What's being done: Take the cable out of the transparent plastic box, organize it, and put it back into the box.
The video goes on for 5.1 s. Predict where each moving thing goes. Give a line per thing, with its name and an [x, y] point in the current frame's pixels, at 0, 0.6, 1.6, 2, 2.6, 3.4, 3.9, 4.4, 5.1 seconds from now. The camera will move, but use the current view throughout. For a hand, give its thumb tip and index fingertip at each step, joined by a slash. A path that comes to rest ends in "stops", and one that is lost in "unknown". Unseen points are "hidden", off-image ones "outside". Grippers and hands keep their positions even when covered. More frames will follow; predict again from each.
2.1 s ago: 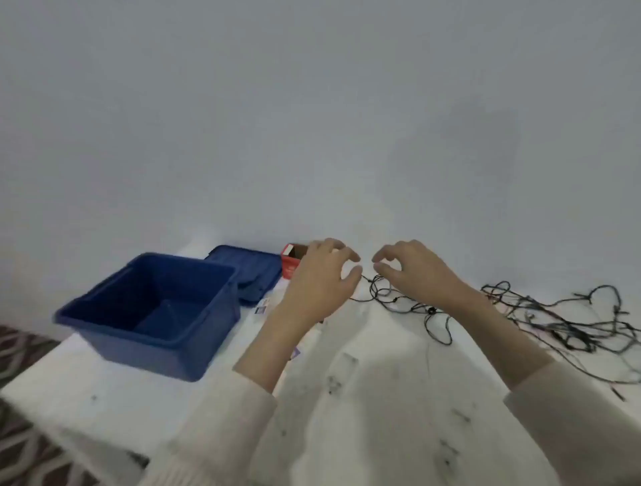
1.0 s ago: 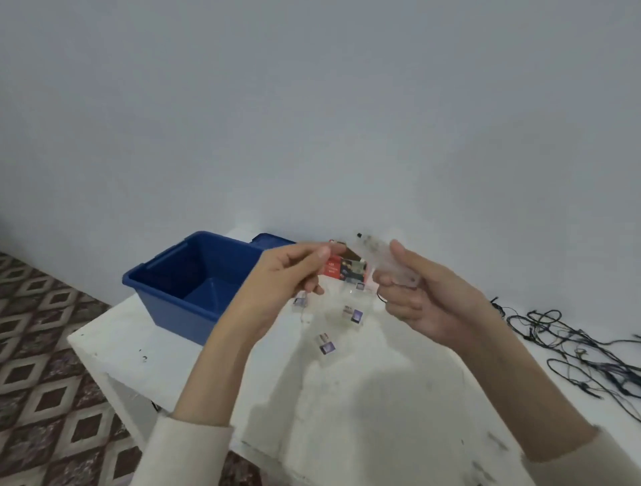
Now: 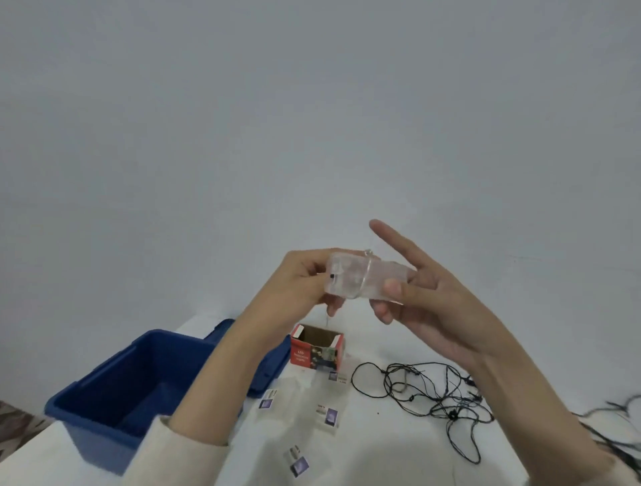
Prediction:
string light with clear battery pack: [367, 278] [393, 234] [441, 225] [468, 213] [446, 316] [446, 290] [501, 243] [461, 337] [467, 308]
left hand: [354, 278]/[380, 268] [378, 279]/[379, 251] [387, 272]/[394, 274] [394, 296]/[407, 288] [406, 260]/[420, 267] [400, 295]/[423, 310] [415, 319]/[428, 304] [436, 271]/[436, 281] [431, 335]/[450, 336]
right hand: [386, 293]/[364, 231] [400, 247]/[397, 221] [446, 239]/[429, 225] [456, 221]/[466, 209] [435, 321]/[423, 296] [430, 291]/[411, 271] [472, 250]/[475, 232] [439, 340]/[425, 314] [470, 320]/[446, 311]

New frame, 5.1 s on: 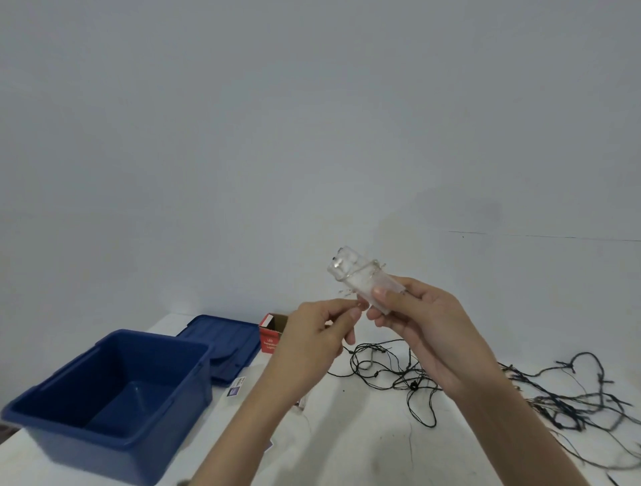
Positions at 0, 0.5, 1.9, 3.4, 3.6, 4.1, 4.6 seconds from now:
string light with clear battery pack: [365, 279] [377, 278] [351, 296] [329, 345] [325, 345] [328, 305] [335, 310]
left hand: [356, 308]/[374, 308] [354, 323]/[357, 339] [338, 302]/[354, 303] [337, 318]/[339, 323] [332, 326]/[336, 330] [332, 325]/[344, 321] [342, 309]/[357, 319]
right hand: [379, 291]/[367, 285] [384, 287]/[391, 275] [366, 309]/[354, 296] [338, 355]/[335, 335] [343, 352]/[330, 338] [347, 317]/[329, 311] [355, 320]/[360, 293]

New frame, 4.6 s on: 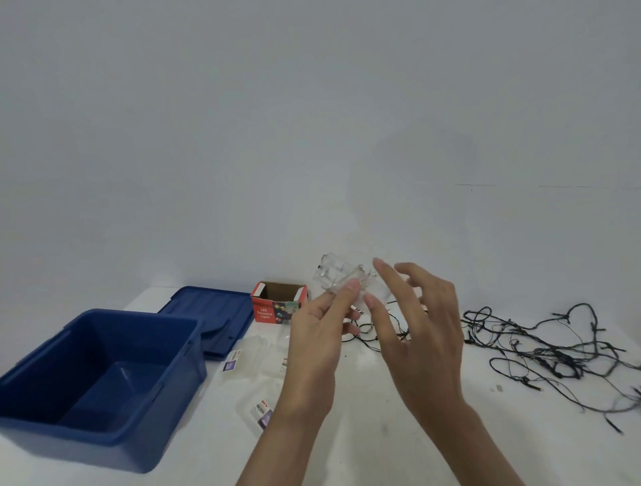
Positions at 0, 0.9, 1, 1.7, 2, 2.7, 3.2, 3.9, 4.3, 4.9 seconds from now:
string light with clear battery pack: [349, 279] [349, 303] [338, 305] [323, 332] [331, 313] [378, 303] [370, 301] [356, 300] [348, 308] [356, 311]
clear plastic box with purple label: [260, 411] [260, 411] [260, 411] [275, 417] [306, 348] [347, 304] [356, 304] [352, 303] [349, 304] [358, 311]
left hand: [357, 278]/[374, 288] [356, 304]/[363, 294] [344, 304]/[351, 302] [283, 431]/[258, 369] [324, 378]/[307, 305] [351, 290]/[320, 256] [365, 290]/[340, 258] [359, 290]/[341, 257] [344, 289]/[343, 273] [350, 294]/[360, 274]
right hand: [374, 290]/[378, 257] [368, 302]/[349, 296] [351, 302]/[332, 300] [331, 329]/[321, 335] [343, 309]/[326, 311] [396, 302]/[384, 295] [384, 306]/[373, 299] [371, 305]/[361, 313] [381, 303]/[358, 281] [371, 306]/[355, 267]

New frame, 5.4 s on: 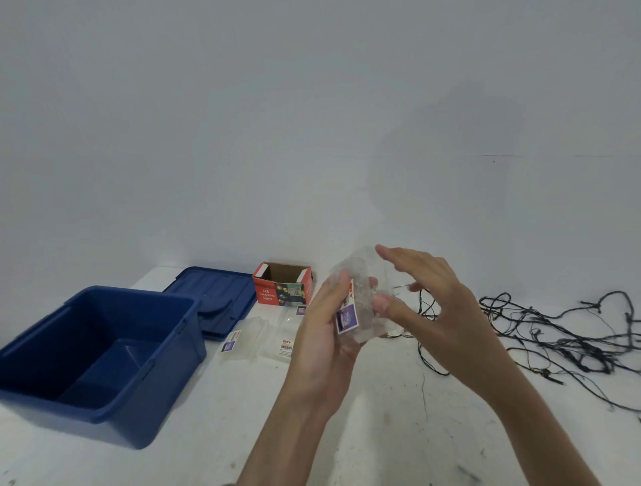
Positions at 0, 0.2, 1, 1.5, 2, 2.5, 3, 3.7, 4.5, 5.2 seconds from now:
string light with clear battery pack: [361, 299] [362, 299] [352, 279] [357, 279] [356, 272] [351, 269] [347, 266] [324, 313] [243, 391] [246, 407]
clear plastic box with purple label: [360, 297] [358, 297] [353, 286] [357, 286] [358, 280] [353, 278] [348, 274] [332, 313] [252, 388] [243, 395]
left hand: [350, 273]/[375, 270] [352, 274]/[374, 262] [358, 260]/[337, 233] [356, 261]/[343, 240] [357, 266]/[341, 236] [361, 253]/[335, 227] [359, 257]/[335, 224] [339, 335]/[335, 269] [258, 399]/[248, 359] [408, 429]/[423, 394]
right hand: [375, 299]/[373, 242] [379, 284]/[401, 232] [400, 298]/[386, 272] [389, 302]/[366, 268] [393, 278]/[388, 250] [400, 275]/[395, 249] [381, 278]/[367, 251] [344, 334]/[329, 276] [274, 414]/[267, 373] outside/[417, 450]

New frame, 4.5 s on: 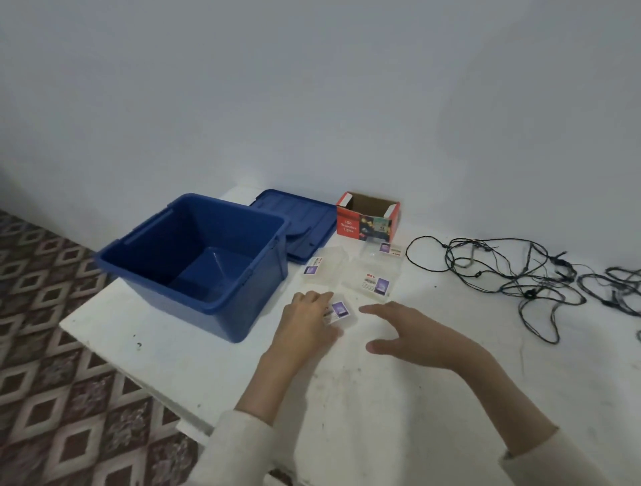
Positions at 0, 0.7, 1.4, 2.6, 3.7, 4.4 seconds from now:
string light with clear battery pack: [334, 314] [321, 320] stops
string light with clear battery pack: hidden outside [519, 423] [638, 222] outside outside
left hand: [341, 324]/[332, 285] [508, 387]/[530, 357] [520, 368]/[502, 397] [623, 204]/[610, 207] outside outside
right hand: [363, 341]/[354, 301] [591, 485]/[517, 410] [514, 447]/[488, 409] [591, 236]/[591, 201] outside outside

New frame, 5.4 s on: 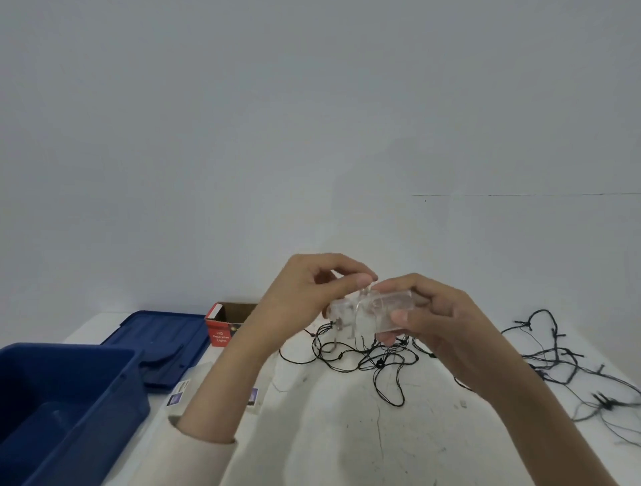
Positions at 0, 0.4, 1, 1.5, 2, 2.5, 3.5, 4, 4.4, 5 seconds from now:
string light with clear battery pack: [371, 313] [387, 276] [381, 261] [369, 273] [348, 322] [351, 286] [290, 353] [287, 342] [290, 352] [293, 327]
clear plastic box with purple label: [252, 396] [252, 396] [252, 396] [252, 396] [252, 396] [252, 396] [252, 396] [252, 396] [248, 391] [278, 347]
left hand: [373, 280]/[380, 281] [371, 307]/[386, 306] [368, 350]/[390, 353] [345, 281]/[347, 301] [318, 271]/[322, 280] [344, 313]/[338, 333] [300, 327]/[297, 333] [273, 321]/[274, 317] [262, 393]/[234, 353] [302, 364]/[267, 298]
right hand: [394, 320]/[374, 298] [404, 289]/[392, 267] [385, 273]/[387, 253] [377, 282]/[370, 263] [371, 327]/[353, 304] [364, 293]/[358, 276] [305, 356]/[291, 339] [288, 337]/[296, 336] [293, 347]/[299, 345] [301, 317]/[308, 323]

